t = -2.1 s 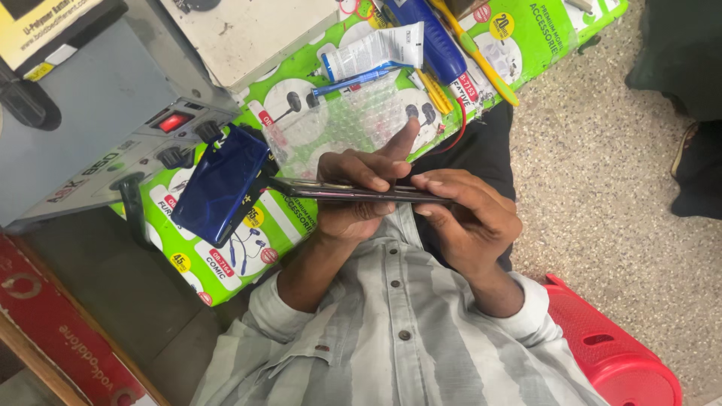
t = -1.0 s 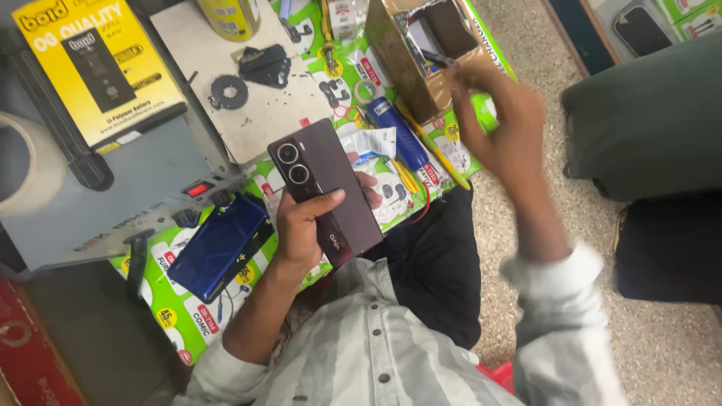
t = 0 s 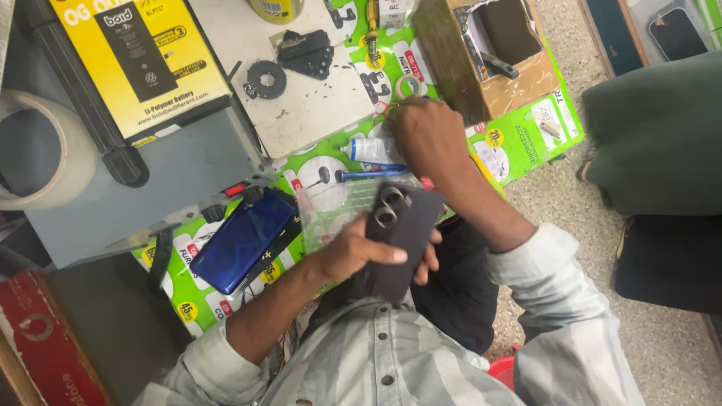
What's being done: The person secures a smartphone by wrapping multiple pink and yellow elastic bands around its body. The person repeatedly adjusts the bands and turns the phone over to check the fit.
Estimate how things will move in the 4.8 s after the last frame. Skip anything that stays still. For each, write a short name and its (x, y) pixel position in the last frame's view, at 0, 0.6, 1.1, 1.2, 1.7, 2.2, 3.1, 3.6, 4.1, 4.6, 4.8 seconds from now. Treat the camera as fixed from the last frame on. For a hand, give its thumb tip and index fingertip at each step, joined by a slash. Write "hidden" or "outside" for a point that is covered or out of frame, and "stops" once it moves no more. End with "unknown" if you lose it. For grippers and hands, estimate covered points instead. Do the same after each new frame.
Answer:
dark purple smartphone: (397, 240) (358, 198) (361, 214) (360, 216) (368, 217) (378, 218) (382, 265) (421, 260) (409, 261) (391, 202) (392, 203)
pink elastic band: (386, 107) (396, 168) (409, 195) (429, 215) (520, 243) (465, 259) (475, 280) (493, 277) (452, 273) (458, 244) (453, 224)
left hand: (400, 258)/(432, 236) (374, 211)/(393, 174) (372, 232)/(401, 203) (368, 234)/(404, 199) (388, 240)/(396, 190) (373, 216)/(380, 181) (396, 275)/(376, 245) (385, 279)/(301, 229) (433, 260)/(451, 239) (419, 230)/(388, 148) (421, 222)/(385, 150)
right hand: (399, 122)/(402, 125) (404, 170)/(404, 173) (416, 184)/(409, 196) (436, 207)/(420, 213) (522, 202)/(502, 172) (439, 282)/(441, 230) (440, 291)/(452, 250) (465, 275)/(473, 259) (455, 299)/(465, 278) (535, 342)/(503, 337) (603, 313)/(566, 310)

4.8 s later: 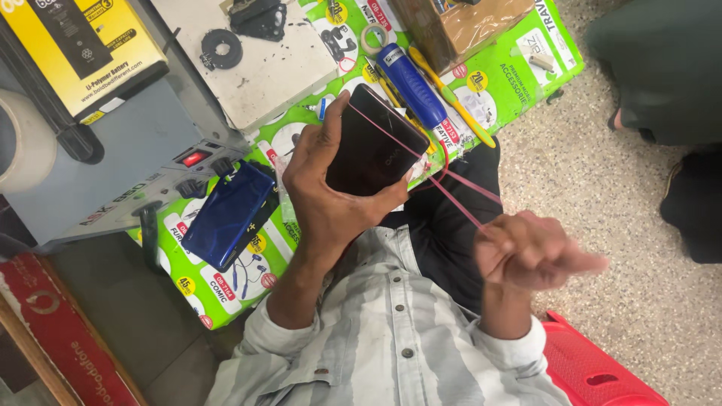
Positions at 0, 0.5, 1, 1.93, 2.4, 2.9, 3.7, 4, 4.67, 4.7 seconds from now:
dark purple smartphone: (363, 155) (405, 193) (401, 206) (423, 283) (415, 284) (421, 288) (423, 264) (426, 270) (419, 272) (420, 272)
pink elastic band: (434, 175) (465, 202) (437, 195) (433, 242) (421, 243) (427, 245) (440, 238) (440, 237) (440, 235) (447, 236)
left hand: (400, 176)/(346, 95) (422, 196)/(405, 151) (419, 236)/(409, 147) (408, 277)/(465, 257) (394, 269)/(445, 269) (400, 272)/(451, 301) (435, 270)/(438, 227) (436, 280)/(438, 229) (422, 251)/(448, 247) (421, 250)/(448, 249)
right hand: (614, 263)/(567, 261) (550, 226)/(489, 114) (486, 178)/(458, 175) (484, 277)/(478, 222) (442, 271)/(460, 229) (454, 247)/(465, 229) (442, 250)/(447, 215) (444, 242)/(449, 224) (447, 243)/(451, 218) (442, 248)/(450, 219)

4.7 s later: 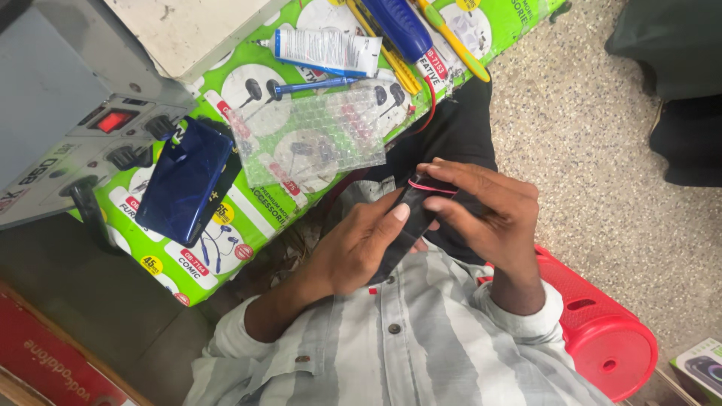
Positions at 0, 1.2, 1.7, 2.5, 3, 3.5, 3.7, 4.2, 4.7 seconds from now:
dark purple smartphone: (400, 231) (384, 233) (389, 229) (390, 227) (395, 225) (387, 240) (389, 240) (391, 248) (402, 215)
pink elastic band: (430, 188) (409, 182) (409, 183) (424, 184) (407, 178) (405, 177) (409, 177) (415, 178) (395, 190)
left hand: (401, 207)/(431, 202) (407, 224)/(424, 211) (405, 230)/(423, 211) (405, 226)/(425, 209) (386, 216)/(428, 201) (374, 213)/(423, 215) (375, 213)/(422, 221) (379, 216)/(419, 231) (392, 211)/(409, 191)
right hand: (425, 203)/(433, 169) (419, 172)/(421, 166) (418, 190)/(429, 169) (451, 172)/(439, 170) (437, 220)/(446, 161) (425, 223)/(447, 182) (427, 222)/(447, 198) (422, 223)/(447, 168) (400, 210)/(423, 168)

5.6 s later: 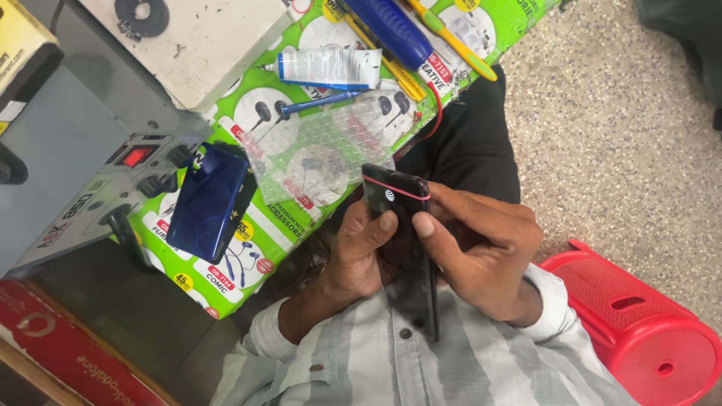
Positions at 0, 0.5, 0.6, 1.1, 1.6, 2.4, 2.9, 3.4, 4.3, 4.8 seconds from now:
dark purple smartphone: (406, 250) (410, 270) (411, 272) (414, 272) (414, 240) (415, 235) (410, 233) (417, 240) (397, 223) (309, 192)
pink elastic band: (396, 189) (414, 207) (416, 209) (416, 211) (414, 209) (423, 235) (428, 226) (511, 234) (480, 197) (385, 196)
left hand: (386, 217)/(412, 201) (394, 225)/(432, 218) (394, 226)/(434, 208) (398, 230)/(432, 229) (411, 234)/(425, 213) (418, 253)/(413, 228) (419, 247)/(411, 211) (368, 248)/(375, 227) (383, 252)/(372, 230) (320, 189)/(309, 138)
right hand: (421, 216)/(428, 180) (418, 244)/(456, 209) (420, 241)/(456, 210) (431, 244)/(454, 218) (449, 234)/(478, 186) (440, 238)/(452, 192) (426, 235)/(430, 209) (515, 246)/(513, 227) (446, 216)/(449, 196) (412, 148)/(377, 159)

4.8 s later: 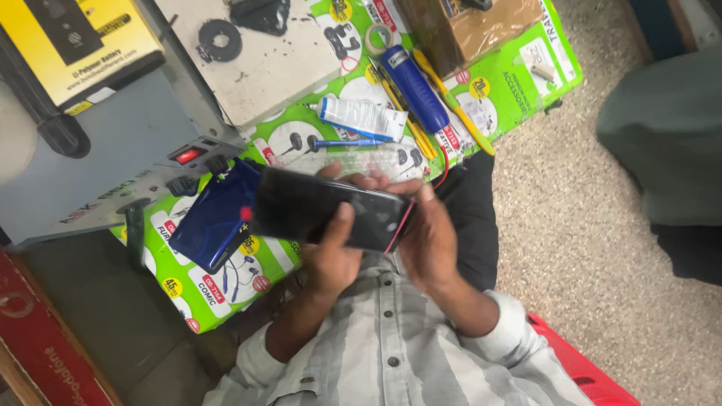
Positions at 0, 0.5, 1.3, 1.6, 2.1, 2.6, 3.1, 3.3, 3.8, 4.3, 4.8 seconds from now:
dark purple smartphone: (333, 211) (317, 211) (337, 210) (332, 208) (314, 222) (323, 232) (317, 226) (317, 228) (313, 214) stops
pink elastic band: (400, 226) (355, 263) (369, 274) (364, 268) (345, 281) (346, 293) (338, 282) (339, 282) (332, 268) stops
pink elastic band: (349, 64) (364, 112) (390, 191) (393, 204) hidden hidden hidden hidden hidden hidden hidden
white and blue glue tube: (362, 118) (362, 118) (362, 118) (362, 118) (348, 110) (283, 46) (301, 62) stops
blue rotary tool with red cord: (415, 89) (415, 89) (415, 89) (415, 89) (415, 89) (392, 114) (367, 141) (357, 132) (377, 125) stops
taped brown cardboard box: (472, 30) (472, 30) (472, 30) (472, 30) (472, 30) (472, 30) (472, 30) (472, 30) (476, 3) (458, 38) (536, 49)
left hand: (349, 209)/(342, 163) (331, 216)/(349, 181) (328, 212)/(371, 185) (334, 208)/(367, 183) (320, 222)/(337, 189) (321, 239)/(345, 204) (311, 242)/(330, 195) (313, 244)/(331, 193) (313, 225)/(330, 183) stops
right hand: (429, 188)/(396, 192) (353, 50)/(353, 49) (406, 180)/(395, 192) (406, 192)/(388, 206) (346, 129)/(350, 92) (297, 32)/outside (358, 158)/(375, 124) (353, 153)/(369, 116) (465, 80)/(521, 6) (455, 108)/(508, 75) (568, 81)/(620, 22)

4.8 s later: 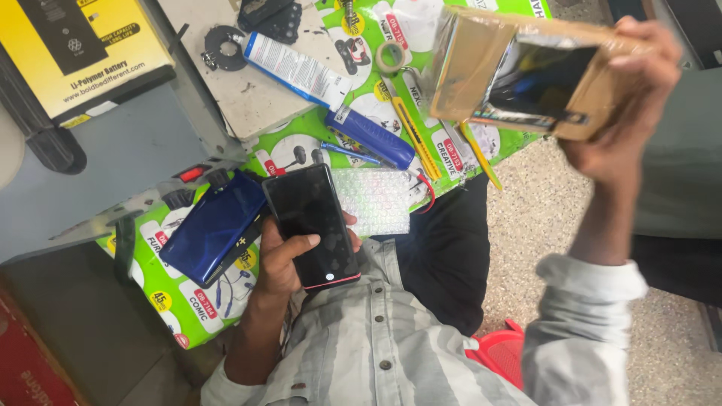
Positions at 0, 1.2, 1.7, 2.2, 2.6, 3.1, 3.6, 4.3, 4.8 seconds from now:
dark purple smartphone: (311, 227) (309, 223) (313, 230) (308, 231) (343, 221) (354, 229) (367, 202) (408, 223) (402, 243)
pink elastic band: (333, 282) (329, 278) (332, 284) (333, 287) (373, 282) (379, 313) (427, 258) (477, 238) (467, 240)
pink elastic band: hidden hidden hidden hidden (388, 182) (439, 210) (491, 218) (464, 234) (448, 243)
taped brown cardboard box: (530, 77) (577, 71) (571, 105) stops
left hand: (313, 242)/(330, 197) (312, 237)/(328, 197) (312, 241)/(334, 204) (315, 240)/(326, 191) (353, 236)/(370, 191) (345, 241)/(377, 196) (381, 200)/(382, 171) (362, 233)/(303, 172) (413, 251)/(445, 220)
right hand: (558, 108)/(610, 58) (550, 136)/(648, 87) outside outside (396, 186)/(396, 186) (488, 199)/(457, 203) (479, 195)/(461, 168) (439, 237)/(450, 218) (440, 254)/(457, 235)

